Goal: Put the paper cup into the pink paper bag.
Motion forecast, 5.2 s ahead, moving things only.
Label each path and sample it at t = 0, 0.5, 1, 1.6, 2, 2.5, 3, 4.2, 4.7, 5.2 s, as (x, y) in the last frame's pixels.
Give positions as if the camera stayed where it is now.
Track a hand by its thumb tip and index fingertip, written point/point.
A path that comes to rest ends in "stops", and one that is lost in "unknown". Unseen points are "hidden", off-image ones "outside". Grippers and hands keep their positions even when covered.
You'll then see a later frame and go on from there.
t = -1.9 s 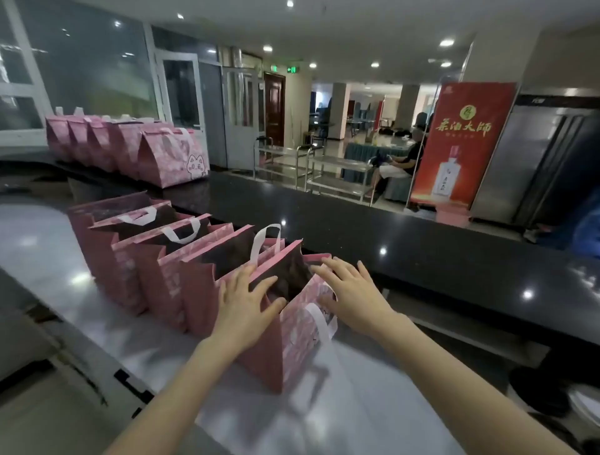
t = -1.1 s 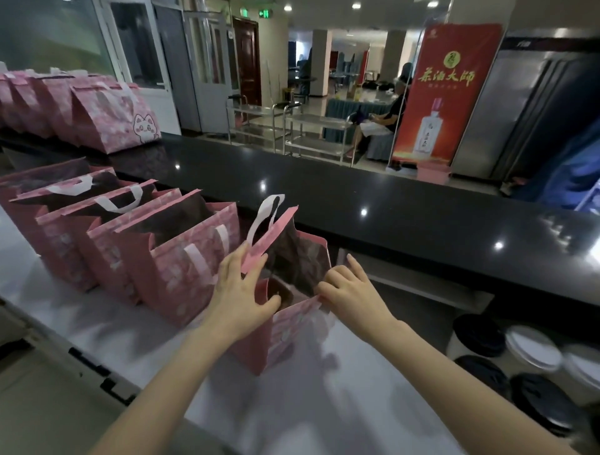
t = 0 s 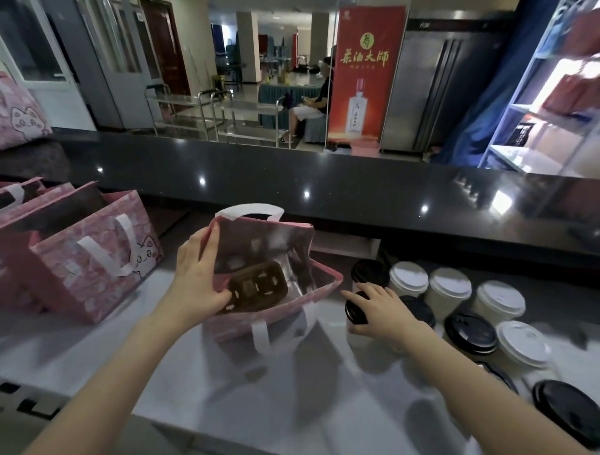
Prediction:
pink paper bag with white handles: (267, 281) (268, 280) (264, 288) (288, 293) (277, 291) (279, 295) (279, 293) (258, 284) (254, 287) (266, 284)
white paper cup with black lid: (362, 317) (361, 300) (283, 265) (226, 310) (226, 309) (205, 310) (213, 297) (222, 291) stops
white paper cup with black lid: (370, 274) (370, 274) (370, 274) (370, 274) (370, 274) (370, 274) (370, 274) (364, 283) (361, 289) (353, 276)
left hand: (229, 286)/(215, 222) (221, 284)/(215, 224) (222, 297)/(215, 226) (216, 322)/(199, 237) (198, 322)/(180, 227) (194, 332)/(181, 233) (187, 320)/(175, 224) (214, 274)/(207, 219) (208, 274)/(205, 237) (220, 304)/(210, 228)
right hand: (348, 328)/(342, 288) (364, 325)/(346, 278) (287, 292)/(272, 232) (218, 326)/(210, 289) (224, 322)/(210, 291) (213, 323)/(191, 289) (215, 309)/(202, 277) (353, 281)/(354, 260) (355, 295)/(351, 262) (350, 294)/(342, 249)

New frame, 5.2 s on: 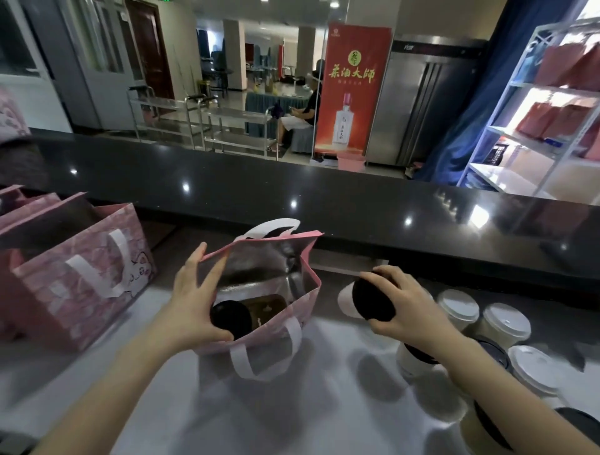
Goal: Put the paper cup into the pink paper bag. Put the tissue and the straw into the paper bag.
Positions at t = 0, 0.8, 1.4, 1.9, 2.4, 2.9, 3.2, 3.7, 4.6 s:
pink paper bag with white handles: (261, 300) (268, 302) (274, 301) (273, 300) (284, 319) (287, 324) (252, 319) stops
white paper cup with black lid: (366, 299) (269, 306) (269, 313) (277, 320) (296, 309) (296, 309) hidden hidden hidden
white tissue: hidden hidden hidden hidden hidden hidden hidden outside (593, 399)
left hand: (233, 334)/(223, 251) (231, 351)/(218, 255) (211, 334)/(203, 237) (220, 314)/(201, 228) (234, 283)/(222, 245) (255, 287)/(248, 272) (354, 285)/(357, 273) outside (574, 379)/(573, 366)
right hand: (371, 322)/(361, 274) (273, 321)/(252, 283) (273, 326)/(257, 292) (253, 308)/(250, 284) (322, 301)/(322, 306) (340, 303)/(331, 288) (414, 321)/(410, 310) outside outside/(589, 378)

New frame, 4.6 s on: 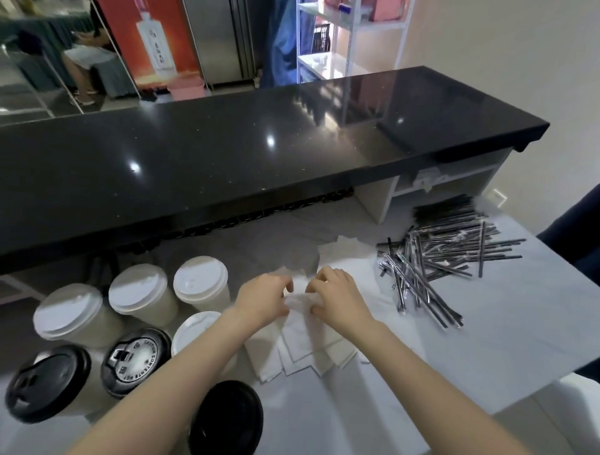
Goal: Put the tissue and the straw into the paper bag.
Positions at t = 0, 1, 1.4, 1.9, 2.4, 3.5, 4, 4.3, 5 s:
pink paper bag with white handles: outside outside (22, 380) (16, 393) outside hidden hidden hidden outside
white tissue: (302, 319) outside hidden outside outside stops
dark wrapped straw: hidden hidden hidden hidden hidden (422, 280) (425, 284) (421, 277) outside
left hand: (288, 304)/(291, 288) outside outside outside outside (402, 289)/(407, 276) (412, 284)/(416, 265) (405, 279)/(409, 271) outside
right hand: (315, 306)/(308, 291) outside outside outside outside (428, 299)/(440, 282) (442, 295)/(439, 297) (435, 286)/(433, 287) outside

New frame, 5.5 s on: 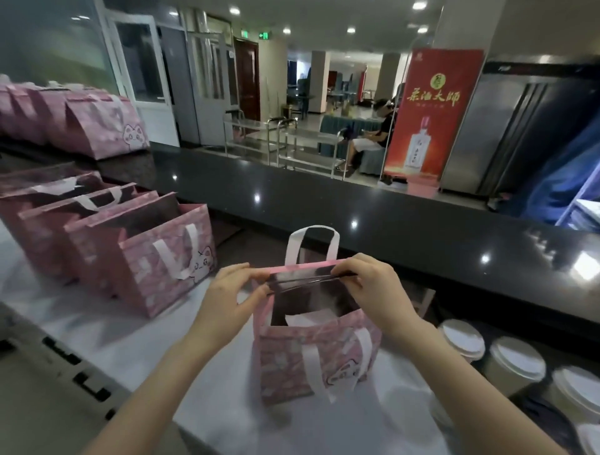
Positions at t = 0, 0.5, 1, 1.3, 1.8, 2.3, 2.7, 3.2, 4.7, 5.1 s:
pink paper bag with white handles: (317, 342) (310, 333) (316, 335) (331, 339) (319, 333) (308, 331) (308, 333) (310, 335) (309, 331) (305, 333)
dark wrapped straw: (306, 279) (305, 300) (320, 315) hidden hidden hidden hidden hidden hidden hidden
left hand: (262, 285)/(268, 274) (272, 301)/(271, 276) (293, 297)/(286, 276) (345, 325)/(328, 276) (289, 318)/(272, 258) (281, 295)/(281, 275) (268, 294)/(273, 289) (270, 292)/(273, 282) (275, 290)/(278, 283) (258, 290)/(257, 291)
right hand: (345, 280)/(334, 274) (342, 297)/(328, 298) (349, 290)/(344, 285) (389, 308)/(385, 270) (364, 302)/(342, 249) (352, 299)/(345, 273) (345, 305)/(350, 295) (360, 296)/(359, 288) (354, 295)/(351, 287) (353, 286)/(351, 283)

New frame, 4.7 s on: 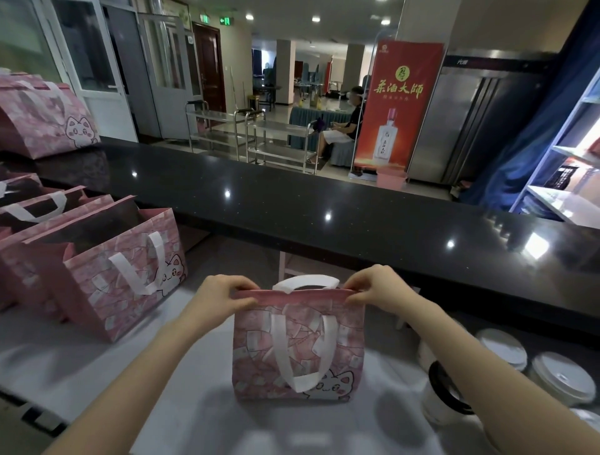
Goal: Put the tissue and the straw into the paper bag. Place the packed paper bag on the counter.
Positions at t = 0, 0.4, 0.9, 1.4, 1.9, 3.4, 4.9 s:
pink paper bag with white handles: (298, 344) (294, 345) (265, 337) (255, 341) (222, 305) (507, 211) hidden
left hand: (259, 304)/(262, 296) (239, 304)/(238, 306) (238, 361)/(227, 351) (230, 409)/(206, 352) (216, 393)/(176, 348) (498, 245)/(491, 206) (80, 249)/(71, 235)
right hand: (344, 302)/(340, 293) (342, 291)/(340, 288) (278, 376)/(283, 341) (243, 425)/(279, 355) (254, 394)/(253, 331) (538, 258)/(577, 213) (103, 253)/(97, 237)

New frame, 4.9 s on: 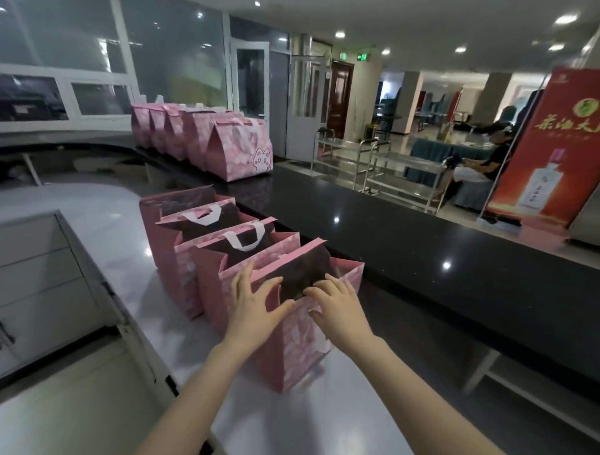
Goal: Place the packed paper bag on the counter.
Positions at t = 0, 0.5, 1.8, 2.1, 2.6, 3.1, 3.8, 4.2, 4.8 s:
pink paper bag with white handles: (300, 314) (380, 379) outside outside outside outside outside outside outside
left hand: (293, 301)/(282, 280) (358, 343)/(342, 305) outside outside outside outside outside outside/(583, 452) outside
right hand: (307, 307)/(302, 286) (406, 368)/(402, 361) outside outside outside outside outside outside outside

